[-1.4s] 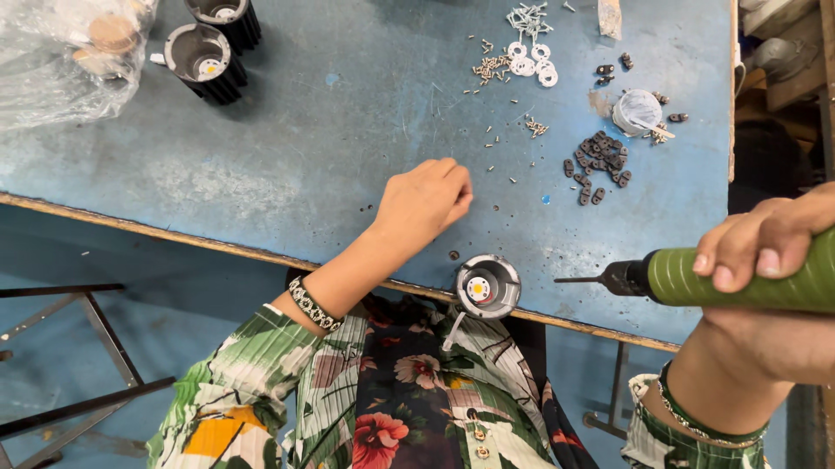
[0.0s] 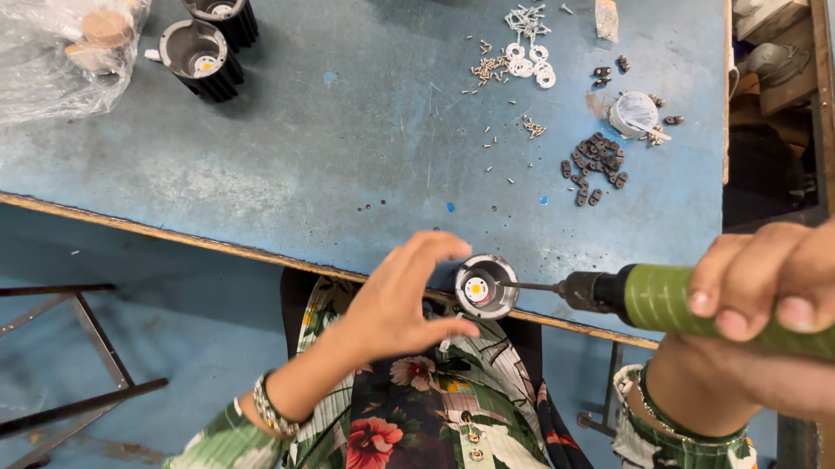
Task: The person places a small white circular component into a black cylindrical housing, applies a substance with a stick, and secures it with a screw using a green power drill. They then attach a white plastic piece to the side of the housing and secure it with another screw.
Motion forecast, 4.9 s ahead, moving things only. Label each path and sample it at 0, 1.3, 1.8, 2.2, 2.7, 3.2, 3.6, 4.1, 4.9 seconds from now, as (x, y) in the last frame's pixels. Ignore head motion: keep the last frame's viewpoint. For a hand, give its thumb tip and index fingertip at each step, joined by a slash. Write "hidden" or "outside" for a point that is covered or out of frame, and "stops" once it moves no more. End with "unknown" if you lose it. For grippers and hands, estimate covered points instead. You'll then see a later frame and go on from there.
black finned cylindrical housing with white cable: (485, 287) (496, 295) (497, 297) (497, 296) (500, 292) (496, 293) (496, 297) (502, 298) (516, 297)
green power screwdriver: (698, 302) (682, 329) (656, 313) (651, 310) (669, 316) (677, 314) (653, 304) (650, 303) (612, 297)
left hand: (478, 332)/(464, 247) (468, 320)/(466, 302) (469, 319)/(465, 304) (462, 318)/(463, 303) (476, 324)/(481, 295) (486, 329)/(494, 293) (479, 328)/(490, 292) (475, 314)/(484, 296) (480, 318)/(494, 301)
right hand: (830, 337)/(806, 319) (766, 384)/(777, 380) (707, 370)/(747, 355) (723, 356)/(729, 354) (771, 387)/(757, 358) (763, 377)/(774, 371) (745, 365)/(743, 369) (746, 368)/(739, 373) (683, 350)/(695, 348)

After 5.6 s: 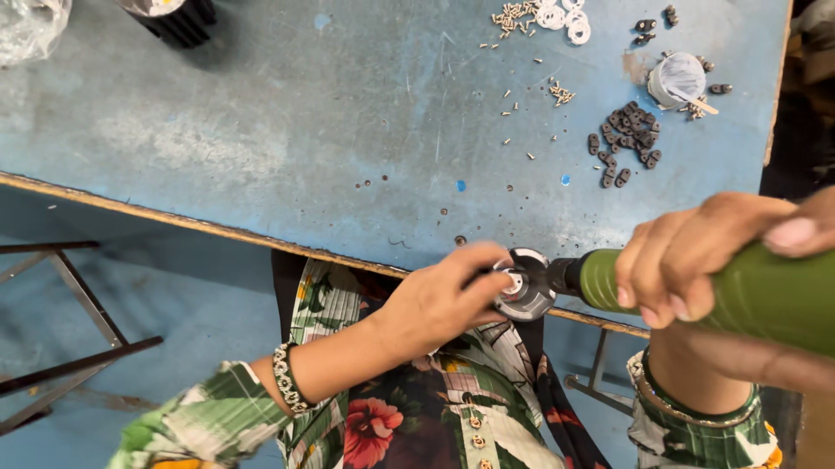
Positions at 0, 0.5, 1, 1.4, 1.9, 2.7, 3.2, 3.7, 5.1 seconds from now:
green power screwdriver: (691, 289) (730, 330) (698, 369) (688, 345) (659, 338) outside outside stops
left hand: (498, 316)/(508, 272) (508, 326)/(513, 244) (515, 325)/(506, 246) (516, 324)/(512, 245) (518, 322)/(511, 249) (460, 328)/(448, 304) (400, 248)/(398, 240) (400, 225)/(389, 200) (387, 271)/(379, 250)
right hand: (767, 262)/(718, 304) outside/(811, 232) outside/(785, 318) outside/(799, 291) outside/(756, 304) (823, 261)/(799, 241) (624, 256)/(647, 237) (610, 252)/(625, 238) (522, 307)/(483, 267)

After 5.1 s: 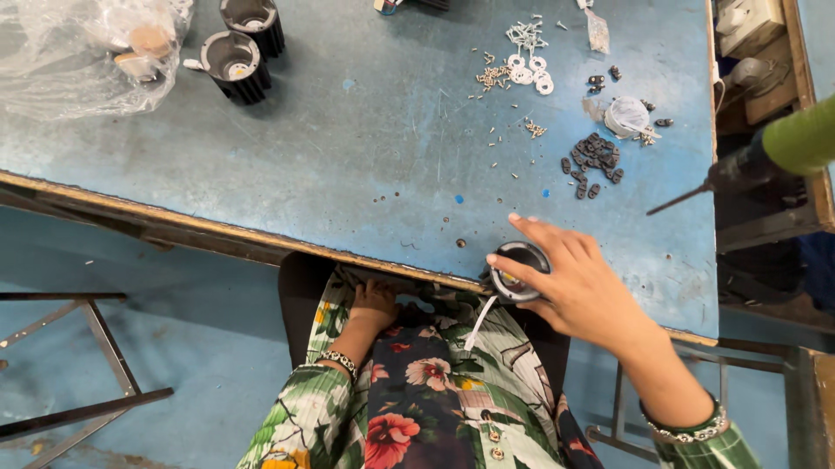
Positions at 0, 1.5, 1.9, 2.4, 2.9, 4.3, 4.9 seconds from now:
black finned cylindrical housing with white cable: (517, 271) (493, 264) (485, 267) (488, 269) (496, 273) (473, 239) (495, 242)
left hand: (402, 305)/(394, 287) (404, 307)/(399, 298) (491, 348)/(486, 331) (499, 227)/(494, 223) (501, 246)/(504, 232) (473, 187)/(471, 187) (466, 193)/(463, 194)
right hand: (524, 300)/(488, 260) (472, 295)/(504, 225) (465, 299)/(497, 230) (469, 297)/(502, 229) (476, 288)/(503, 234) (529, 226)/(484, 227) (530, 222)/(485, 239)

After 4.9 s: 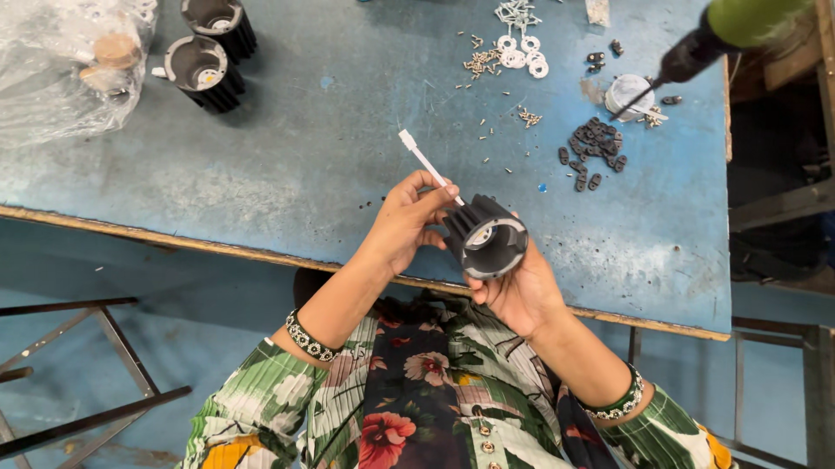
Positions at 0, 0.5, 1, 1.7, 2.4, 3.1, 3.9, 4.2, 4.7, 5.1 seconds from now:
black finned cylindrical housing with white cable: (487, 237) (488, 245) (482, 242) (481, 243) (470, 241) (465, 238) stops
small black plastic cable clamp: (581, 182) (581, 182) (581, 182) (581, 182) (581, 182) (574, 186) (481, 234) (476, 240) (474, 239) hidden
left hand: (451, 188)/(450, 188) (481, 241)/(473, 224) (484, 236)/(472, 203) (475, 244)/(454, 185) (477, 278)/(475, 235) (476, 276)/(464, 204) (469, 248)/(465, 231) (466, 245)/(462, 232) stops
right hand: (522, 215)/(474, 236) (471, 280)/(478, 208) (473, 280)/(505, 205) (469, 281)/(477, 209) (487, 274)/(493, 205) (580, 192)/(577, 185) (490, 237)/(485, 227) (488, 244)/(484, 230) (489, 248)/(485, 237) (510, 183)/(513, 166)

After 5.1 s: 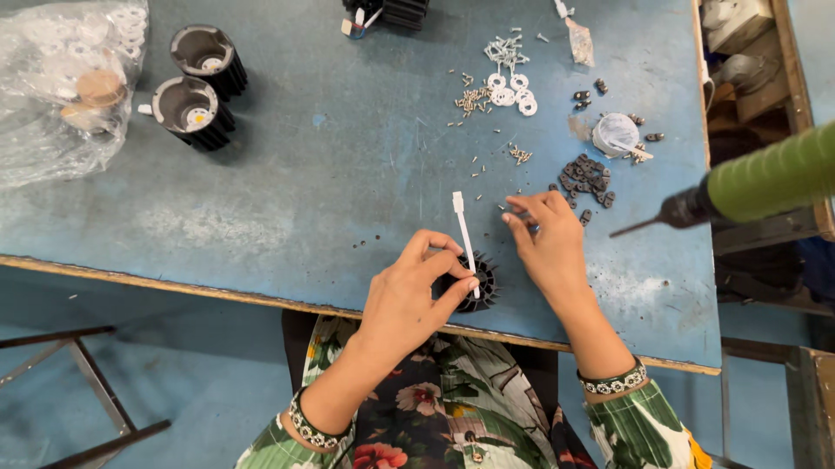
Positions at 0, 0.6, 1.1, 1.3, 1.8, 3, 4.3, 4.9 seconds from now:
green power screwdriver: (759, 180) (759, 180) (759, 180) (759, 180) (696, 156) (648, 255) stops
small silver screw: (502, 207) (495, 260) hidden hidden hidden hidden hidden hidden
right hand: (509, 218)/(511, 201) (508, 262)/(499, 251) (502, 286)/(477, 264) (537, 271)/(537, 231) outside/(803, 144) outside/(751, 209) outside/(775, 211) outside/(758, 223)

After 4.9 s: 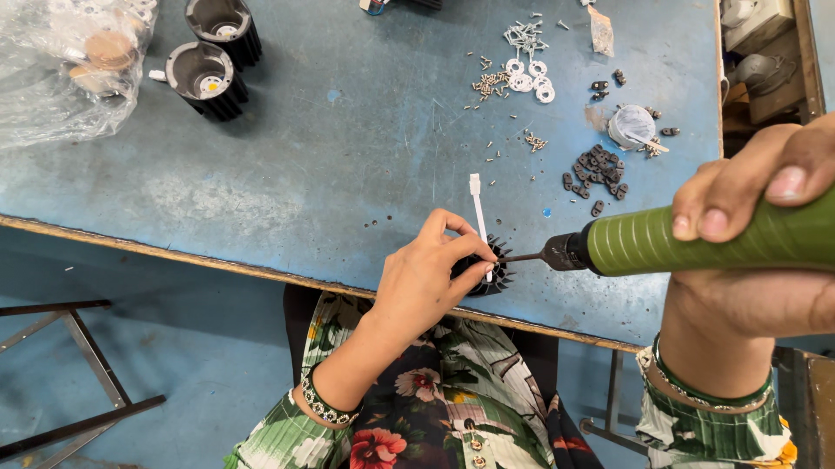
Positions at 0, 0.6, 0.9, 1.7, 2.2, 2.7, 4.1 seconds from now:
green power screwdriver: (691, 236) (680, 216) (669, 195) (681, 200) (702, 200) (802, 202) (748, 168)
left hand: (490, 270)/(486, 260) (489, 267)/(480, 259) (491, 269)/(480, 260) (491, 266)/(481, 257) (491, 265)/(480, 257) (463, 196)/(461, 187) (456, 240)/(451, 220)
right hand: outside/(782, 215) outside/(738, 175) outside/(721, 133) outside/(722, 136) outside/(708, 136) outside/(804, 126) outside/(744, 110)

